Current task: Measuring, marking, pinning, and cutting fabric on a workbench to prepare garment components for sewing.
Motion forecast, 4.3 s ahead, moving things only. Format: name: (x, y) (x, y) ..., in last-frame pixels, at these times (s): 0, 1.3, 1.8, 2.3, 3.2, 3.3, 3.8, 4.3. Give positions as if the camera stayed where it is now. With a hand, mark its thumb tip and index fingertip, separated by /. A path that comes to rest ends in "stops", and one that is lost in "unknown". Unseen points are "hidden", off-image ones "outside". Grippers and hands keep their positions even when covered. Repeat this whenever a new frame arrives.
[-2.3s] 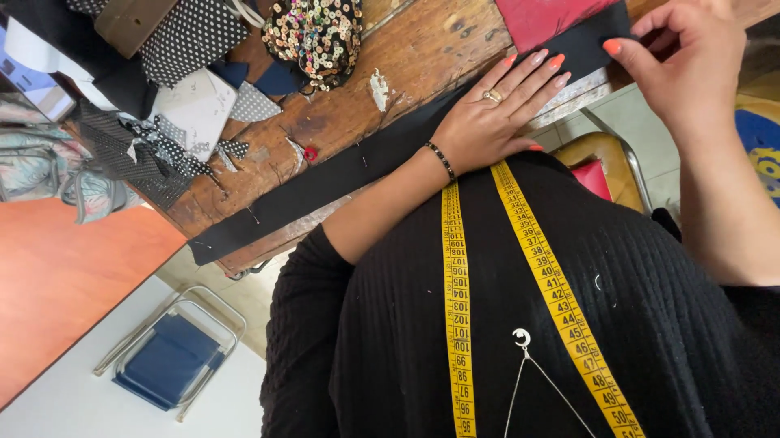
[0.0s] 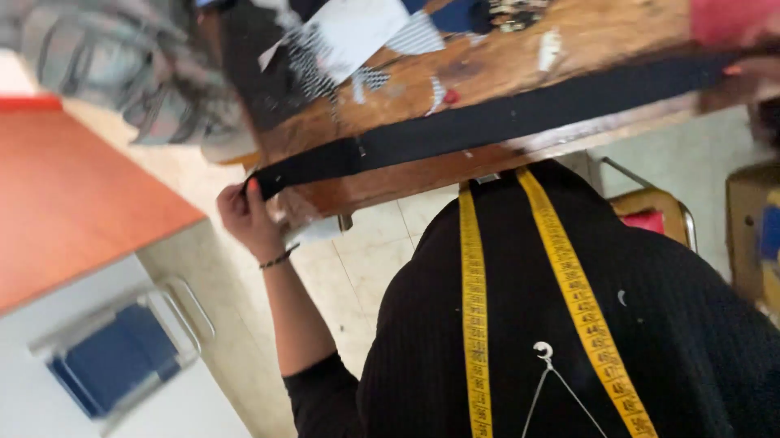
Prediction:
long black fabric strip: (487, 122) outside stops
left hand: (251, 182)/(245, 185) (677, 125)/(720, 90) (661, 139)/(687, 107) (700, 159)/(708, 97) outside outside outside outside
right hand: (707, 53)/(716, 35) (626, 175)/(627, 158) (653, 137)/(645, 128) (692, 150)/(683, 149) outside outside outside outside

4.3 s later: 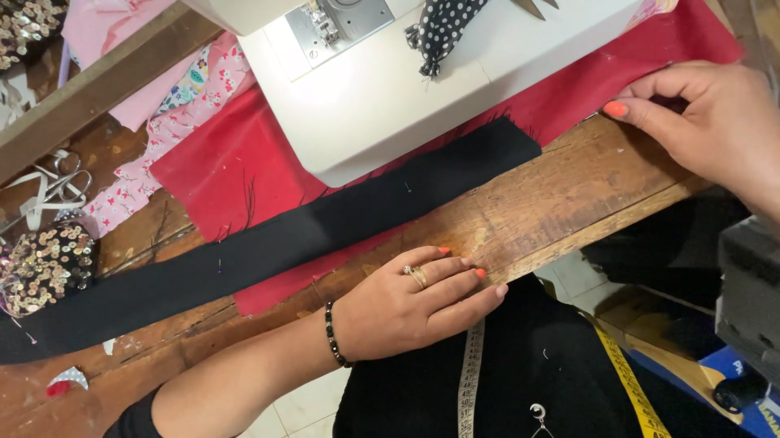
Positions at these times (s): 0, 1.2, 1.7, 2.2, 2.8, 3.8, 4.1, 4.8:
long black fabric strip: (271, 246) (258, 251) (252, 249) (261, 241) (266, 239) (270, 241) (268, 236) (197, 268)
blue thread snips: (534, 6) hidden hidden hidden (708, 64) (686, 62) (704, 69) (738, 61)
left hand: (480, 305)/(499, 290) (476, 164)/(503, 163) (555, 129)/(566, 131) (584, 123)/(591, 89) (597, 123)/(607, 118) (556, 114)/(580, 108) (557, 116)/(586, 104) (587, 99)/(601, 102)
right hand: (611, 106)/(624, 103) (620, 101)/(633, 89) unknown

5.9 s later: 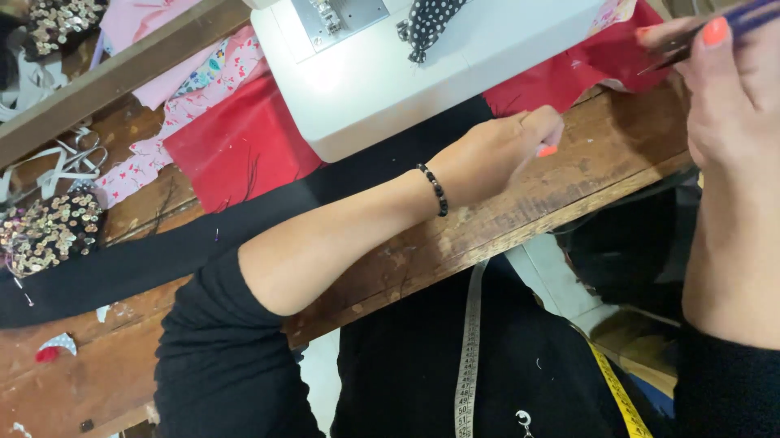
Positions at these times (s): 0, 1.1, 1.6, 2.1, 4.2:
left hand: (491, 150)/(536, 155) (140, 339)/(191, 312) outside/(17, 212) (38, 218)/(57, 224) (190, 341)/(181, 312)

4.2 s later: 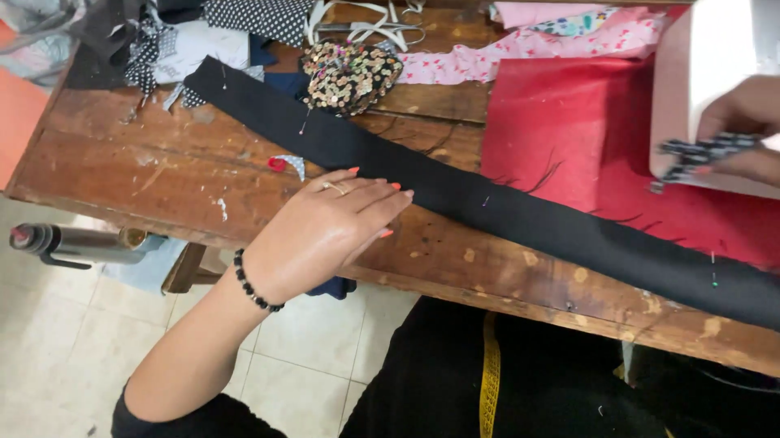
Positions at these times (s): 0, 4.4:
red fabric mat: (579, 140) (532, 181)
white sewing machine: (725, 67) (779, 157)
left hand: (388, 229)/(406, 202) (431, 225)/(436, 245)

